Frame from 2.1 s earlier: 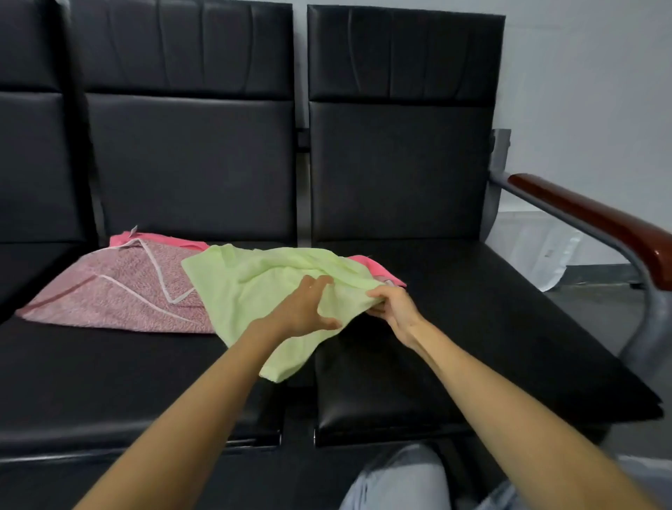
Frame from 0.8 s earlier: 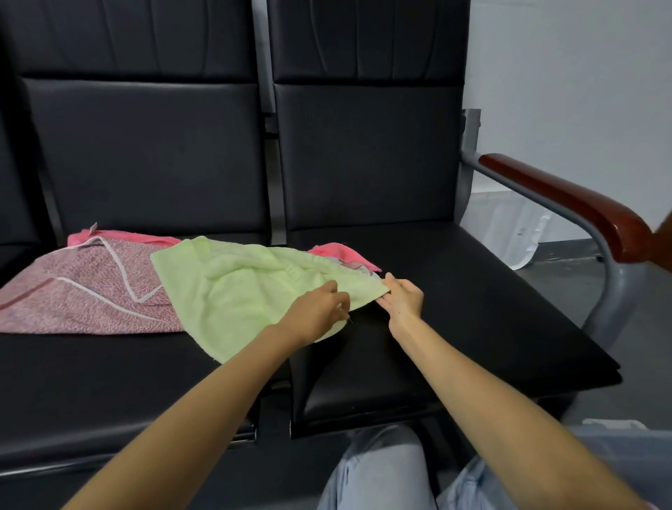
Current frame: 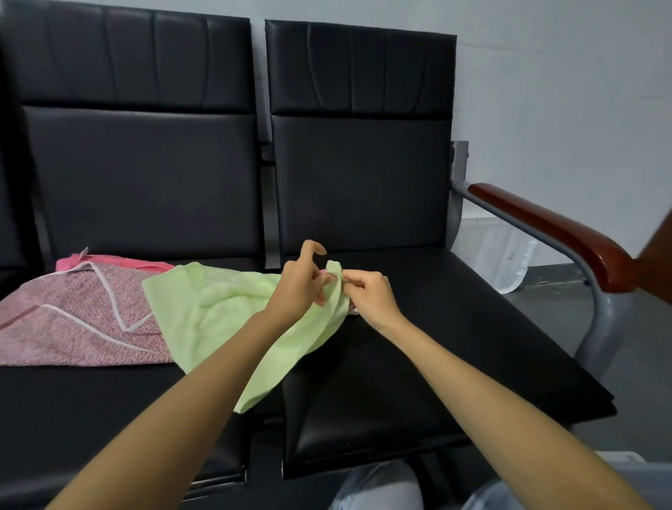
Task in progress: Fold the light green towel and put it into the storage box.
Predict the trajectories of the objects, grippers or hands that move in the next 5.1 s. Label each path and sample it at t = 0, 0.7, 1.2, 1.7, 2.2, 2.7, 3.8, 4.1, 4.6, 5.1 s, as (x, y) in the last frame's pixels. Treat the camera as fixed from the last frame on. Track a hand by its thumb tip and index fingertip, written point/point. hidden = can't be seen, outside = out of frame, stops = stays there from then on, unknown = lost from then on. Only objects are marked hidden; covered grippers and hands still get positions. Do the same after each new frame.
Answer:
light green towel: (236, 313) (232, 309) (297, 297) (314, 288) (331, 234) (368, 191) (414, 301) (401, 358) (386, 326) (377, 328)
left hand: (330, 273)/(328, 257) (330, 269)/(328, 270) (313, 183)/(314, 189) (256, 159)/(263, 163) (197, 130)/(203, 133) (203, 30)/(221, 48) (288, 246)/(291, 257) (295, 314)/(292, 326) (308, 275)/(310, 271) (313, 287)/(300, 302)
right hand: (342, 283)/(330, 278) (348, 276)/(339, 274) (368, 266)/(372, 267) (375, 314)/(369, 321) (451, 165)/(448, 183) (573, 63)/(550, 67) (583, 258)/(562, 270) (521, 335)/(533, 349) (473, 294)/(469, 297) (426, 301)/(425, 277)

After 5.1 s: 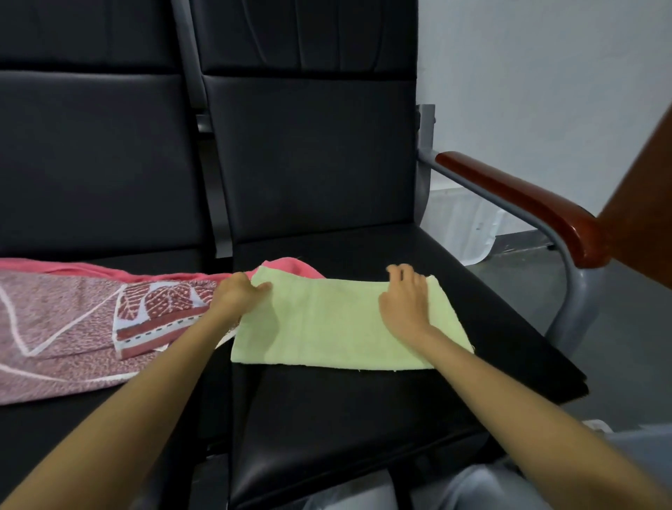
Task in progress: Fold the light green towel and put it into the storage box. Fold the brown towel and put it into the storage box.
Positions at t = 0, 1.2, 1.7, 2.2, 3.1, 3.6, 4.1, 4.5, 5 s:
light green towel: (341, 322) (408, 333) (418, 335) (411, 333) outside outside outside outside outside
left hand: (266, 282)/(252, 301) (371, 278)/(373, 263) (402, 309)/(401, 292) (371, 327)/(357, 298) outside (653, 509)/outside outside (612, 474)/(594, 467) (339, 322)/(352, 308)
right hand: (394, 288)/(392, 261) (425, 307)/(421, 307) (453, 322)/(439, 291) (438, 312)/(458, 296) outside outside outside outside (402, 348)/(386, 331)

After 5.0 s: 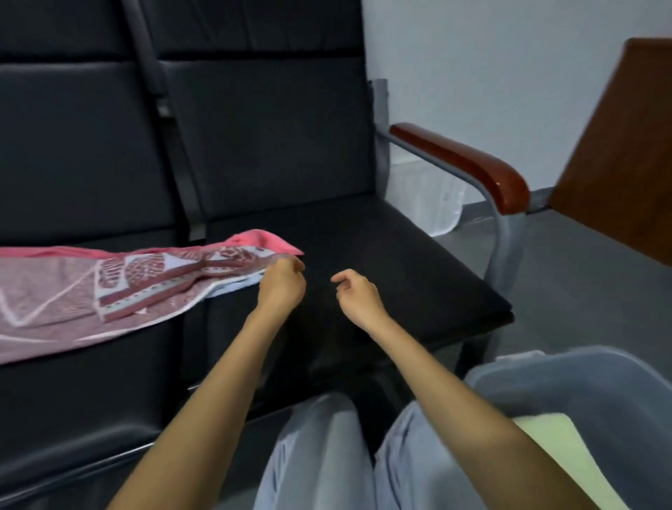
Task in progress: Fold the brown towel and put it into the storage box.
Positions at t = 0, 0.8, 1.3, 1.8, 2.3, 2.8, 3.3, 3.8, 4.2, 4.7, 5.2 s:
brown leaf-patterned towel: (94, 297) outside (62, 308) (233, 307) (283, 333) (325, 300) (319, 312) (302, 323) (301, 332) (296, 325) (206, 281)
left hand: (287, 273)/(301, 263) (150, 239)/(145, 244) (182, 268)/(172, 274) (346, 216)/(356, 217) (296, 268)/(300, 265) (275, 262)/(253, 278) (279, 232)/(281, 231) (267, 249)/(267, 230) (242, 241)/(264, 253) (240, 242)/(259, 243) (178, 134)/(212, 137)
right hand: (343, 291)/(331, 280) (178, 273)/(172, 248) (280, 203)/(284, 221) (395, 197)/(391, 206) (336, 289)/(324, 275) (415, 214)/(420, 208) (347, 177)/(342, 189) (289, 233)/(279, 217) (269, 282)/(263, 260) (299, 249)/(280, 220) (266, 236)/(258, 233)

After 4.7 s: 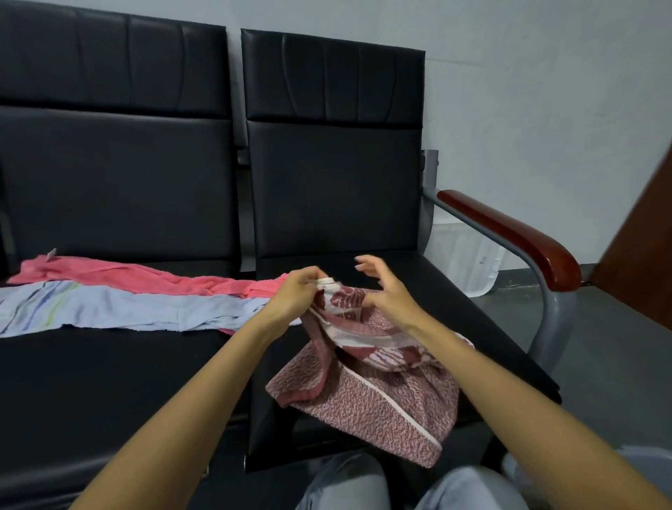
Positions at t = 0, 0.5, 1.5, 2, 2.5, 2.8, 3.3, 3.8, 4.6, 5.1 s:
brown leaf-patterned towel: (373, 379) (316, 328) (376, 207) (382, 240) (383, 195) (393, 206) (400, 376) (389, 332) (376, 340) (390, 340)
left hand: (309, 286)/(328, 290) (283, 191)/(308, 195) (247, 100)/(259, 112) (259, 117)/(272, 132) (272, 96)/(284, 100) (282, 139)/(296, 150) (306, 327)/(340, 309) (312, 274)/(317, 272) (317, 280)/(309, 297) (383, 266)/(384, 272)
right hand: (361, 301)/(348, 272) (340, 287)/(331, 282) (513, 102)/(503, 87) (528, 137)/(532, 114) (523, 111)/(511, 110) (529, 165)/(516, 166) (504, 361)/(512, 351) (468, 301)/(453, 292) (367, 317)/(376, 295) (396, 301)/(382, 304)

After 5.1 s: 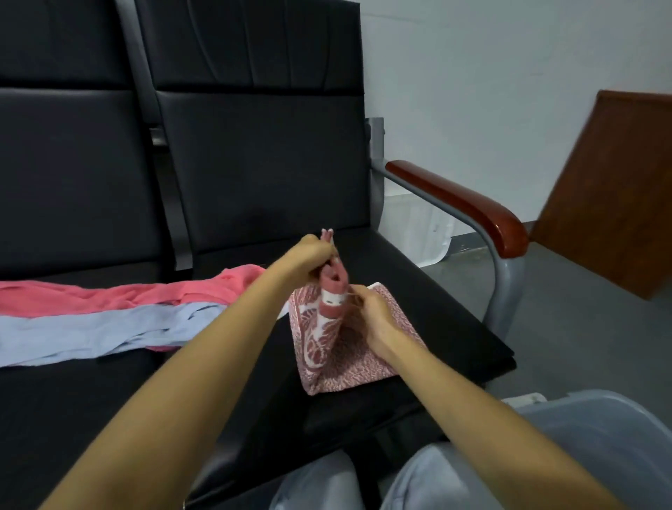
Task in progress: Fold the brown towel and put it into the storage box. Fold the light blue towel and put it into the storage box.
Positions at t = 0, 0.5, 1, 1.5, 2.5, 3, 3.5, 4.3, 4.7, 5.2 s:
brown leaf-patterned towel: (341, 339) (364, 342) (363, 340) (427, 377) outside outside outside hidden hidden hidden
light blue striped towel: (100, 333) (100, 333) (100, 333) (100, 333) (100, 333) (100, 333) (100, 333) (23, 347) (27, 347) (37, 358)
bright pink towel: (126, 295) (126, 295) (126, 295) (126, 295) (126, 295) (126, 295) (126, 295) (39, 304) (20, 305) (30, 313)
left hand: (331, 252)/(332, 259) (339, 288)/(357, 280) (352, 308)/(343, 296) (375, 324)/(378, 314) (522, 485)/(530, 497) (533, 465)/(526, 470) (346, 327)/(356, 321) (175, 318)/(173, 325) (171, 319)/(170, 314) (182, 283)/(181, 298)
right hand: (348, 288)/(333, 294) (380, 318)/(388, 323) (393, 320)/(404, 313) (450, 358)/(441, 345) outside outside (388, 346)/(383, 320) (209, 310)/(210, 298) (225, 285)/(242, 304) (274, 272)/(279, 247)

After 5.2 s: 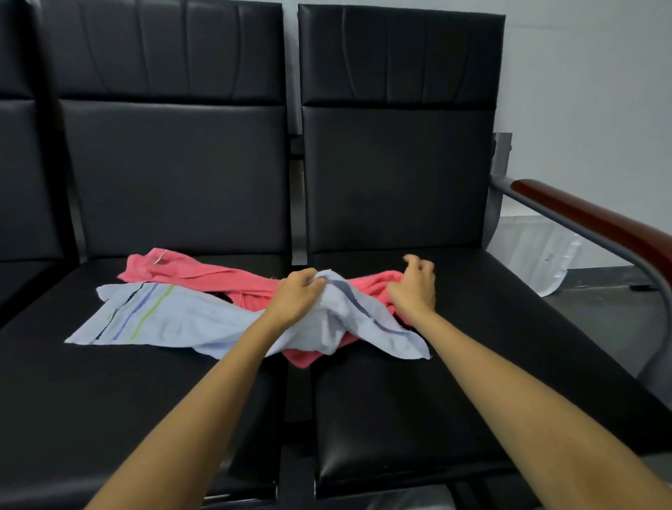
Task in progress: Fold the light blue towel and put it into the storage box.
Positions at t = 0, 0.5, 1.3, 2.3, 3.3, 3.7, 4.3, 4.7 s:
light blue striped towel: (231, 326) (277, 344) (372, 367) (473, 338) (493, 347) (500, 373) (512, 382) (504, 381)
bright pink towel: (257, 290) (313, 327) stops
left hand: (319, 280)/(318, 294) (361, 338)/(364, 326) (366, 302)/(346, 304) (355, 255)/(357, 270) (367, 237)/(379, 245) (412, 287)/(411, 267) (406, 306)/(431, 302) (429, 313)/(433, 313)
right hand: (394, 282)/(400, 258) (418, 282)/(413, 289) (474, 265)/(467, 262) (564, 254)/(545, 252) (517, 256)/(508, 263) (449, 288)/(448, 294) (446, 313)/(464, 318) (444, 302)/(437, 281)

